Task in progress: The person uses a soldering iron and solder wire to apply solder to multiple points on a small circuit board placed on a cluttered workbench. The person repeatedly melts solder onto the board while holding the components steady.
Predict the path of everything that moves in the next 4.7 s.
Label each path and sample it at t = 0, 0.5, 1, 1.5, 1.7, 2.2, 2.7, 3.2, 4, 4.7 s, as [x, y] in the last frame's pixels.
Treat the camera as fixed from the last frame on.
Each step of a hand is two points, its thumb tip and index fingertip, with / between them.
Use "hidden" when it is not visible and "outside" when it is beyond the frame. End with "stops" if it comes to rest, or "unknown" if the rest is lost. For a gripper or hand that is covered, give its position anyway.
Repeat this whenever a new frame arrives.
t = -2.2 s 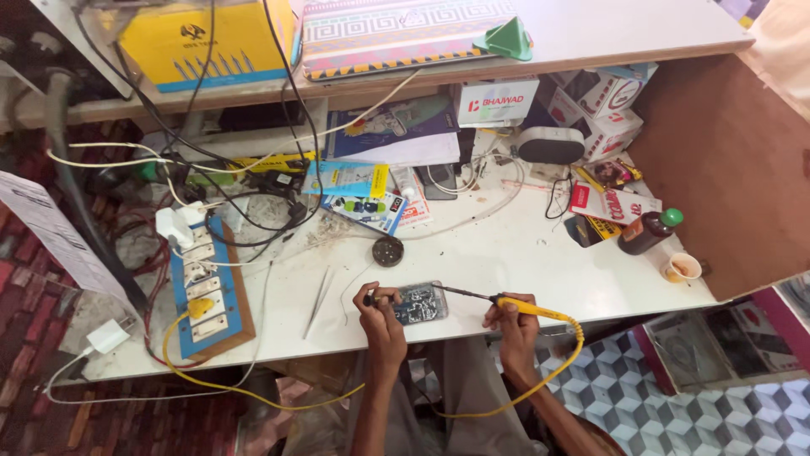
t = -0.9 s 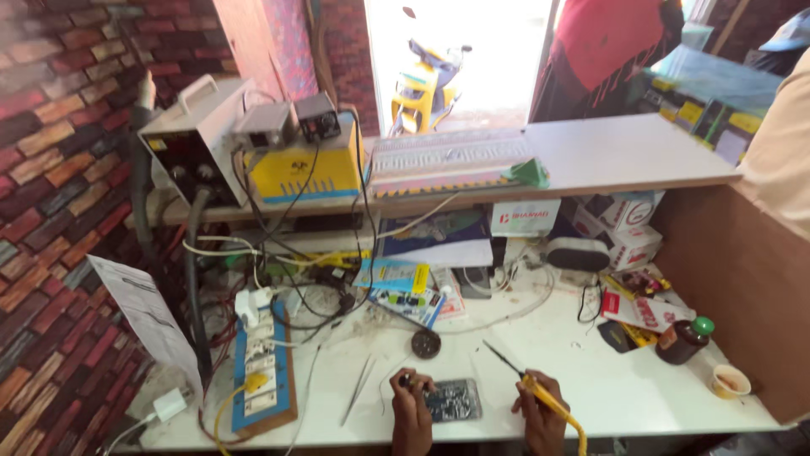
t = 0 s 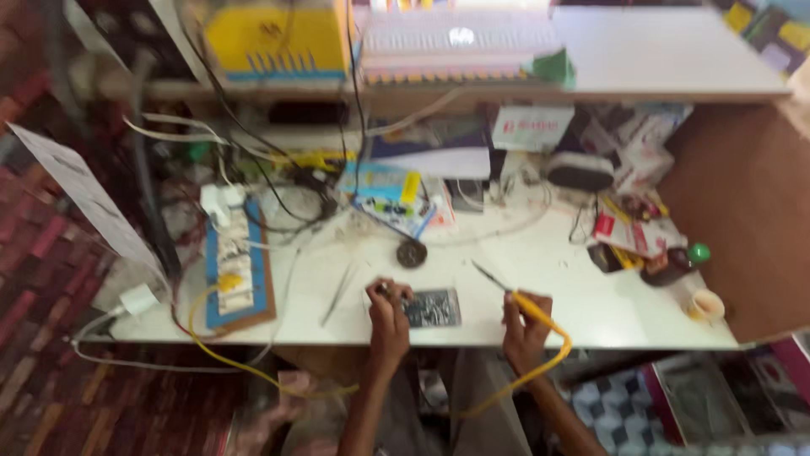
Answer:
yellow soldering iron: [524, 303] [519, 288] [507, 291] stops
right hand: [510, 300]/[520, 299] [513, 278]/[506, 283] [498, 283]/[491, 291] [495, 284]/[492, 292] [494, 285]/[491, 293] [493, 284]/[492, 293] [493, 283]/[488, 290] stops

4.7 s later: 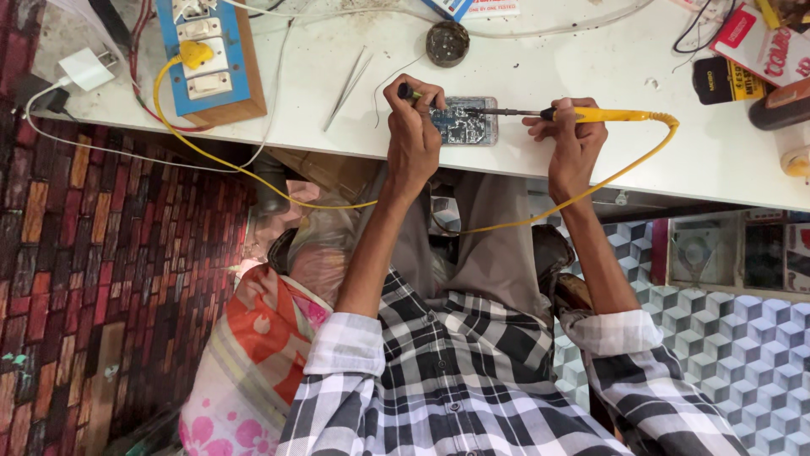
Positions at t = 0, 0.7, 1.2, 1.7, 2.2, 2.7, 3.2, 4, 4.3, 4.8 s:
yellow soldering iron: [575, 115] [575, 112] [575, 112] [571, 112] [580, 117] [585, 117] [586, 130] [581, 135] [578, 132] [580, 127]
left hand: [421, 102]/[416, 83] [419, 107]/[415, 83] [417, 105]/[413, 82] [418, 105]/[414, 84] [418, 104]/[413, 86] [417, 92]/[416, 81] [409, 82]/[410, 71] stops
right hand: [566, 101]/[556, 108] [564, 98]/[552, 110] [561, 99]/[551, 111] [558, 101]/[547, 110] [572, 102]/[558, 110] [579, 101]/[568, 110] [584, 113]/[574, 126] [575, 119]/[572, 129] stops

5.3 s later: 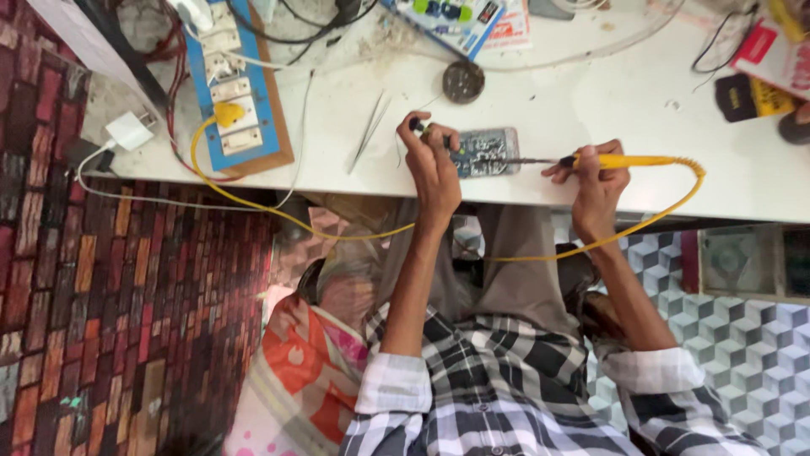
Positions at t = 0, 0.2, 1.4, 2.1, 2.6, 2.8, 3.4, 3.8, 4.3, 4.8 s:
yellow soldering iron: [596, 161] [598, 164] [589, 174] [591, 178] [605, 172] [601, 167] [589, 185] [591, 186] [593, 154] [573, 138]
right hand: [588, 147]/[585, 159] [590, 148]/[587, 161] [578, 163]/[571, 176] [574, 167]/[569, 178] [587, 161]/[580, 175] [588, 155]/[583, 164] [579, 174]/[578, 175] [584, 174]/[580, 177] [567, 139]/[575, 156] [542, 130]/[557, 133]

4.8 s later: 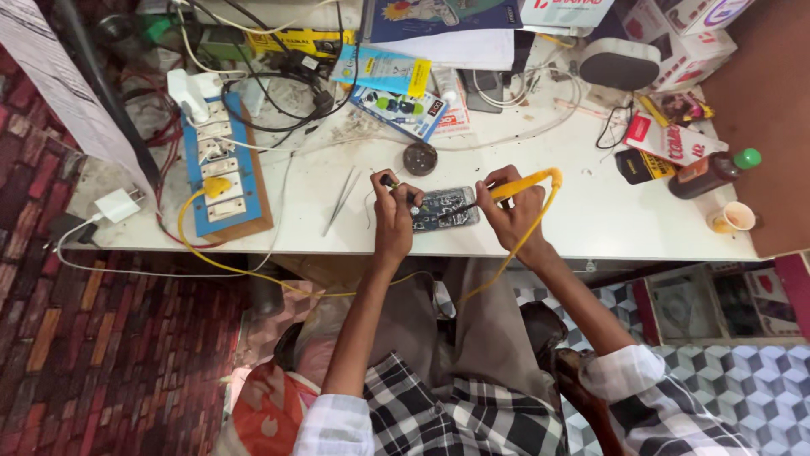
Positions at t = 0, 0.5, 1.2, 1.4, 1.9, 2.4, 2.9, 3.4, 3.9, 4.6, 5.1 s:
yellow soldering iron: [502, 191] [508, 201] [509, 242] [546, 224] [557, 219] [547, 220] [538, 234] [519, 221] [518, 226] [513, 218] [514, 221]
right hand: [478, 187]/[491, 189] [483, 191]/[496, 206] [487, 230]/[491, 232] [526, 211]/[540, 209] [541, 209]/[561, 205] [530, 207]/[547, 207] [515, 222]/[534, 216] [506, 221]/[515, 208] [508, 221]/[511, 208] [509, 215]/[510, 202] [505, 215]/[507, 202]

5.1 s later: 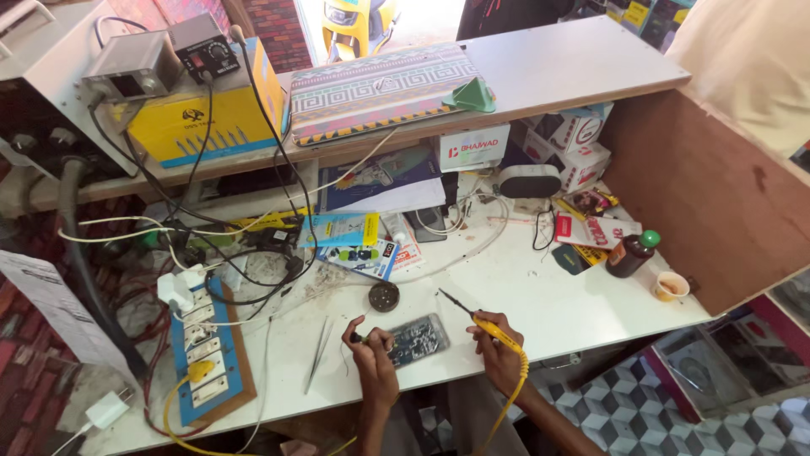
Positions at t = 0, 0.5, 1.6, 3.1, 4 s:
yellow soldering iron: [491, 329] [496, 327] [504, 307] [524, 307] [527, 307]
small black and green screwdriver: [363, 339] [360, 339] [364, 336] [367, 338] [378, 322]
left hand: [374, 329]/[368, 316] [369, 328]/[363, 318] [374, 331]/[370, 325] [376, 330]/[371, 327] [387, 317]/[383, 318]
right hand: [481, 326]/[479, 314] [481, 325]/[486, 314] [494, 304]/[487, 304] [510, 303]/[513, 294] [521, 302]/[513, 301]

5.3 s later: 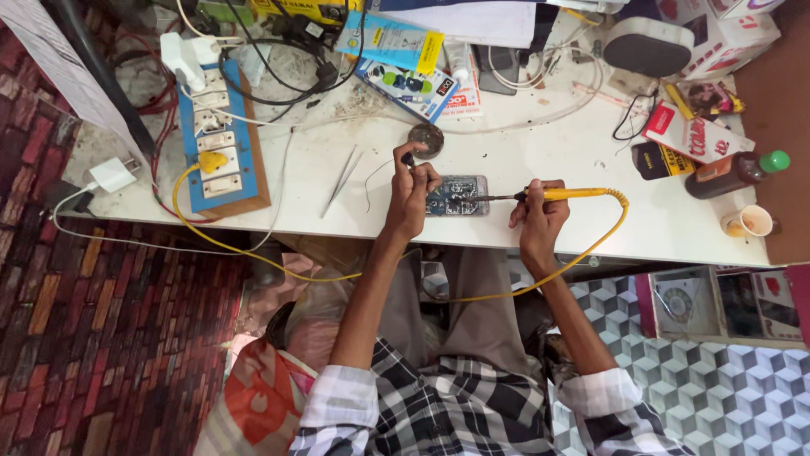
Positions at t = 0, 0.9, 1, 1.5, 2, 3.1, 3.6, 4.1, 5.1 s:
left hand: [422, 163]/[425, 148] [416, 162]/[419, 156] [416, 161]/[419, 155] [415, 159]/[416, 158] stops

